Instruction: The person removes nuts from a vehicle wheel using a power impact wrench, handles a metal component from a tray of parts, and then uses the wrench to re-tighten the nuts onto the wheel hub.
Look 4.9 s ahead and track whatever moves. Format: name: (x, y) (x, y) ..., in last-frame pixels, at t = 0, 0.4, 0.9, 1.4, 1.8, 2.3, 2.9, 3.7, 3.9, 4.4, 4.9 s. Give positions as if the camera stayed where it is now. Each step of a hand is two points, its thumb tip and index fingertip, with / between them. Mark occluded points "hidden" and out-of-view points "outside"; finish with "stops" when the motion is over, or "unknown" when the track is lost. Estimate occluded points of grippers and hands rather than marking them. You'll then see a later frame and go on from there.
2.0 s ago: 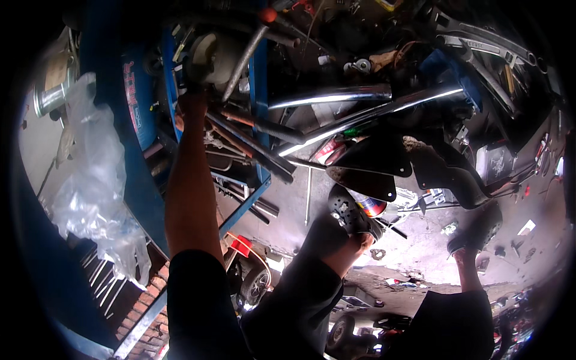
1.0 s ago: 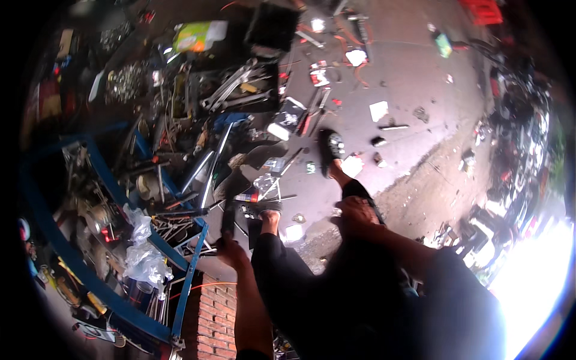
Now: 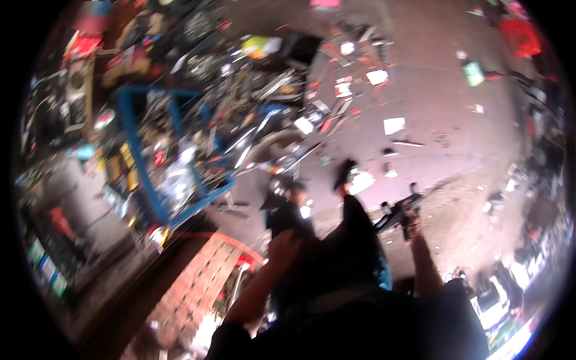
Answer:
black metal puller tool with two bolts: (398, 211) (407, 247) (411, 232) (448, 199) (426, 241) (409, 193) (384, 158) (412, 190) (414, 229) (427, 251) (426, 256)
long steel ratchet wrench: (383, 52) (383, 52) (383, 52) (383, 52) (383, 52) (383, 52) (367, 59) (374, 51) (367, 53) (449, 78) (497, 116)
left hand: (301, 240)/(295, 232) (267, 225)/(263, 223) (317, 167)/(320, 161) (229, 182)/(222, 190) (336, 82)/(332, 81) (379, 70)/(376, 70) (365, 56)/(357, 54) (345, 45)/(342, 45) (331, 40)/(326, 39) (439, 63)/(436, 58) (496, 105)/(496, 100)
right hand: (404, 207)/(399, 204) (419, 239)/(412, 243) (417, 222)/(413, 223) (452, 191)/(446, 193) (429, 232)/(425, 232) (410, 189)/(407, 190) (392, 157)/(386, 164) (416, 188)/(414, 189) (419, 225)/(415, 226) (431, 255)/(428, 251) (420, 269)/(418, 264)

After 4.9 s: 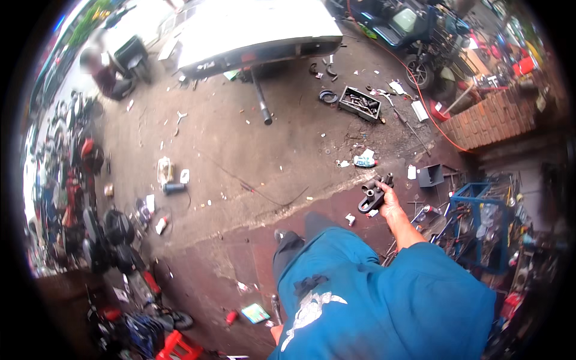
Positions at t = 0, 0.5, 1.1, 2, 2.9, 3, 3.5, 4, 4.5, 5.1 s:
black metal puller tool with two bolts: (374, 195) (372, 153) (363, 119) (355, 114) (391, 109) (387, 102) (349, 83) (288, 94) (276, 107) (203, 88)
long steel ratchet wrench: (276, 312) (246, 250) (271, 198) (280, 163) (316, 197) (325, 213) (355, 219) (313, 246) (272, 269) (192, 230)
left hand: (284, 321)/(283, 324) (254, 264)/(255, 269) (269, 213)/(265, 219) (280, 170)/(276, 174) (330, 199)/(326, 208) (338, 217)/(336, 226) (362, 215)/(363, 220) (350, 241)/(353, 245) (273, 267)/(276, 272) (189, 228)/(189, 231)
right hand: (377, 179)/(374, 179) (377, 141)/(374, 144) (366, 110)/(363, 113) (361, 109)/(359, 113) (389, 100)/(388, 106) (384, 94)/(382, 100) (336, 73)/(336, 78) (278, 90)/(279, 95) (268, 105)/(271, 107) (196, 88)/(202, 91)

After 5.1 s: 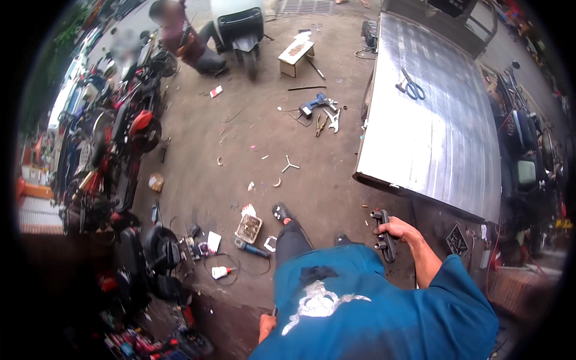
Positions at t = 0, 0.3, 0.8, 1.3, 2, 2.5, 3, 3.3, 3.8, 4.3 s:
black metal puller tool with two bolts: (385, 236) (364, 247) (335, 214) (333, 160) (333, 145) (333, 145) (333, 145) (333, 145) (333, 145) hidden
long steel ratchet wrench: (274, 312) (253, 272) (216, 172) (250, 104) (291, 106) (291, 106) (291, 106) (291, 106) (291, 106) hidden
short dark socket: hidden hidden hidden hidden hidden (307, 66) (340, 116) (351, 145) (361, 175) (369, 205)
left hand: (277, 319)/(273, 317) (235, 274)/(233, 276) (209, 179)/(207, 180) (240, 104)/(238, 105) (250, 110)/(251, 108) (304, 72)/(307, 72) (333, 114)/(339, 115) (344, 143)/(350, 146) (321, 148)/(327, 149) (363, 213)/(368, 208)
right hand: (378, 230)/(380, 233) (359, 239)/(359, 243) (331, 211)/(331, 218) (330, 158)/(336, 167) (304, 173)/(313, 178) (215, 175)/(207, 179) (221, 185)/(216, 182) (218, 176)/(217, 174) (228, 223)/(225, 224) (325, 336)/(323, 334)

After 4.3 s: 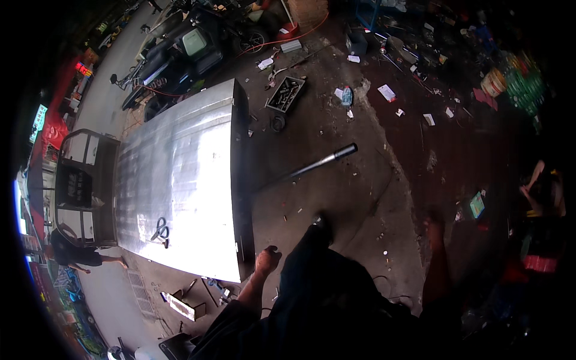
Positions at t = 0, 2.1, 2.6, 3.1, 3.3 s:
short dark socket: (272, 249) hidden hidden hidden (224, 105)
stepped silver socket: hidden (298, 90) (302, 100) (289, 87) (276, 66)
left hand: (280, 254)/(276, 247) (222, 105)/(216, 110) (222, 108)/(215, 112) (219, 111)/(211, 114) (229, 104)/(221, 107)
right hand: (427, 219)/(426, 219) (315, 86)/(316, 85) (308, 103)/(310, 100) (297, 87)/(300, 87) (282, 66)/(288, 71)

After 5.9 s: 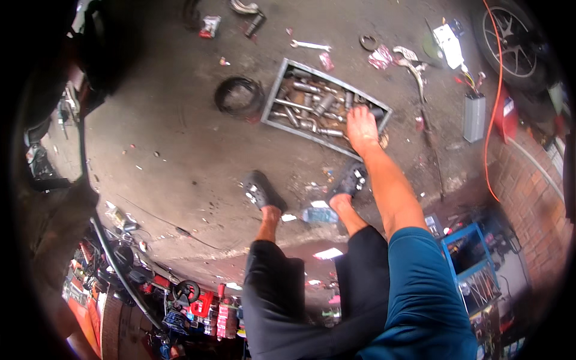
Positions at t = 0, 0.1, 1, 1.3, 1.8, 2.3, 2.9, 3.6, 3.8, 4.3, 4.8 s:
deep chrome socket: outside outside outside outside outside outside hidden hidden outside outside (170, 333)
right hand: (355, 127)/(354, 115) (354, 131)/(354, 122) (308, 105)/(311, 95) (298, 90)/(301, 78) outside outside unknown

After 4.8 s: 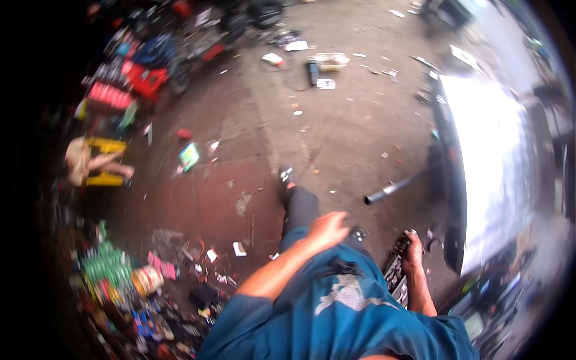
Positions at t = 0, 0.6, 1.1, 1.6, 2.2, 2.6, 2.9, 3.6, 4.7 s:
short dark socket: hidden hidden hidden (313, 25) (399, 29) (425, 22) (442, 18) hidden hidden
deep chrome socket: (402, 244) (367, 238) (372, 216) (401, 111) (424, 62) (441, 61) (457, 47) (467, 53) (471, 105)
left hand: (351, 230)/(348, 216) (422, 22)/(426, 20) (231, 137)/(229, 139) (318, 29)/(316, 30) (402, 32)/(398, 31) (430, 25)/(427, 26) (441, 16)/(437, 17) (456, 21)/(451, 23) (474, 106)/(472, 109)
right hand: (409, 231)/(406, 233) (375, 226)/(375, 229) (372, 208)/(371, 212) (397, 106)/(399, 111) (421, 61)/(422, 67) (437, 60)/(437, 65) (451, 45)/(449, 49) (462, 52)/(461, 54) (469, 100)/(474, 107)

